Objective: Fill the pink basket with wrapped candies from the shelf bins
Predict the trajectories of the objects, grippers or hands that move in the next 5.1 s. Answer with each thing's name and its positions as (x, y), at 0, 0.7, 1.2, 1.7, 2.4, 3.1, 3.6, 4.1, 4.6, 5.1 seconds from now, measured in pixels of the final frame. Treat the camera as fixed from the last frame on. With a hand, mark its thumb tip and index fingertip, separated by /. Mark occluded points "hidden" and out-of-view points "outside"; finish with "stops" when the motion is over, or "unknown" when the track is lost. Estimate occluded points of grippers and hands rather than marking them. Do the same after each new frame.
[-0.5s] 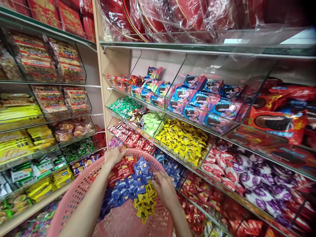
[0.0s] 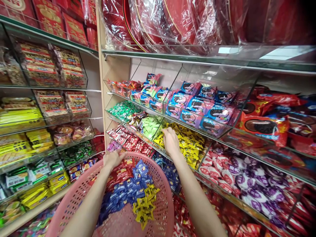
pink plastic basket: (113, 209) (110, 211) (111, 213) (110, 214) (110, 209) (109, 215) (109, 217) (109, 216) (109, 210) (110, 209)
yellow wrapped candy: hidden hidden hidden hidden hidden (166, 139) (151, 190) hidden hidden hidden
right hand: (166, 135)/(161, 131) (164, 136)/(161, 135) (165, 151)/(160, 147) unknown

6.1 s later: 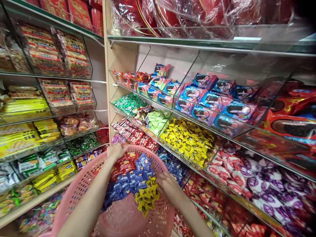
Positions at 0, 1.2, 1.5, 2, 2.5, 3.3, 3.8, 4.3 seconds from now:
pink plastic basket: (115, 203) (117, 200) (117, 198) (116, 201) (121, 201) stops
yellow wrapped candy: hidden hidden hidden (176, 136) (137, 148) (138, 151) (148, 155) hidden
left hand: (130, 145)/(123, 147) (130, 145)/(123, 148) (130, 145)/(124, 147) (130, 145)/(123, 147) (134, 147)/(133, 151) (135, 151)/(134, 154) unknown
right hand: (158, 186)/(157, 187) (161, 167)/(161, 168) (178, 143)/(176, 140) (177, 140)/(173, 132) (136, 152)/(135, 146) (137, 156)/(142, 147) (150, 161)/(148, 155) unknown

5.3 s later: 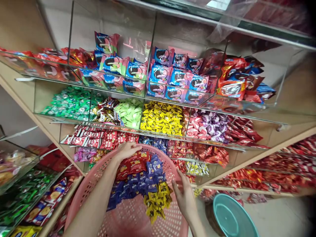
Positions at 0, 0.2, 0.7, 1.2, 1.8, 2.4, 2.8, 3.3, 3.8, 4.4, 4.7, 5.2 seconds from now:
pink plastic basket: (127, 201) (126, 205) (131, 204) (139, 201) (143, 192) (139, 200) (138, 201) (142, 196) (142, 193) (140, 196) (137, 200) (138, 199)
yellow wrapped candy: hidden hidden hidden hidden (180, 129) (188, 133) (179, 188) hidden hidden hidden hidden hidden
yellow wrapped candy: hidden hidden hidden hidden hidden hidden hidden hidden hidden (177, 123) (171, 168) (177, 187)
left hand: (142, 147)/(135, 152) (146, 150)/(141, 153) (149, 150)/(149, 150) (149, 149)/(147, 150) (148, 151)/(146, 150) (148, 152)/(146, 150) (149, 152)/(147, 150) (149, 152)/(146, 150) (148, 152)/(146, 150) (149, 153)/(146, 150) stops
right hand: (175, 181)/(177, 170) (178, 192)/(182, 180) (182, 199)/(186, 188) (185, 192)/(188, 180) (180, 132)/(177, 129) (190, 136)/(184, 135) (182, 183)/(180, 188) (179, 155)/(176, 151) (174, 128)/(177, 124) (176, 127)/(178, 122) (174, 168)/(172, 166) (180, 199)/(176, 197)

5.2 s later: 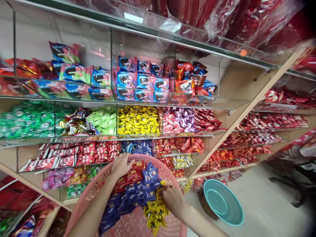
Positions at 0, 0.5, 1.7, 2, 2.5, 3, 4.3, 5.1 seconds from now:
pink plastic basket: (126, 210) (128, 203) (126, 208) (126, 213) (127, 214) (128, 211) stops
yellow wrapped candy: hidden hidden (140, 124) (147, 158) (163, 183) hidden hidden hidden
right hand: (167, 195)/(163, 194) (153, 125)/(153, 125) (142, 129)/(139, 127) (152, 154)/(149, 156) (172, 195)/(165, 200) (148, 141)/(147, 142) (146, 126)/(143, 125) (141, 128)/(145, 124)

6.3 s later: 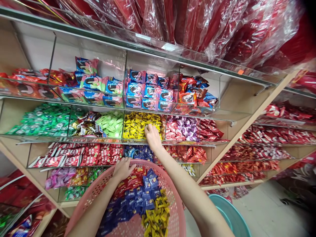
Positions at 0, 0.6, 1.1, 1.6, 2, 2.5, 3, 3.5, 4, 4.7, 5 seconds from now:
pink plastic basket: (125, 215) (127, 221) (126, 222) (127, 222) (127, 223) (127, 223) (126, 218) (128, 208) (128, 210) (128, 213) (126, 217)
yellow wrapped candy: (146, 127) (146, 166) (147, 211) (150, 211) (151, 212) (149, 213) hidden hidden hidden hidden hidden
right hand: (147, 132)/(145, 129) (134, 190)/(134, 189) (148, 211)/(150, 212) (154, 211)/(157, 213) (158, 214)/(158, 216) (154, 216)/(155, 217) (146, 155)/(145, 154) (150, 133)/(152, 131) (155, 131)/(154, 129) (156, 130)/(154, 132) (160, 130)/(157, 131)

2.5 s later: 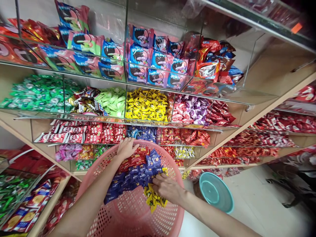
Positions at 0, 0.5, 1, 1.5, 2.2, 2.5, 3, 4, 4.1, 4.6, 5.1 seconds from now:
pink plastic basket: (130, 192) (130, 189) (131, 181) (131, 183) (131, 185) (130, 188) (128, 190) (130, 186) (130, 185) (130, 189) (129, 191)
yellow wrapped candy: hidden hidden hidden hidden hidden (165, 110) (163, 162) hidden hidden hidden hidden
yellow wrapped candy: hidden hidden hidden hidden hidden hidden hidden hidden (158, 114) (165, 116) (150, 180)
right hand: (155, 189)/(156, 189) (149, 136)/(149, 135) (154, 113)/(156, 112) (159, 112)/(158, 109) (161, 111)/(159, 112) (166, 111)/(163, 112) (166, 157)/(162, 160) (162, 113)/(162, 115) (159, 114)/(162, 116) (163, 119)/(161, 121) (153, 181)/(153, 183)

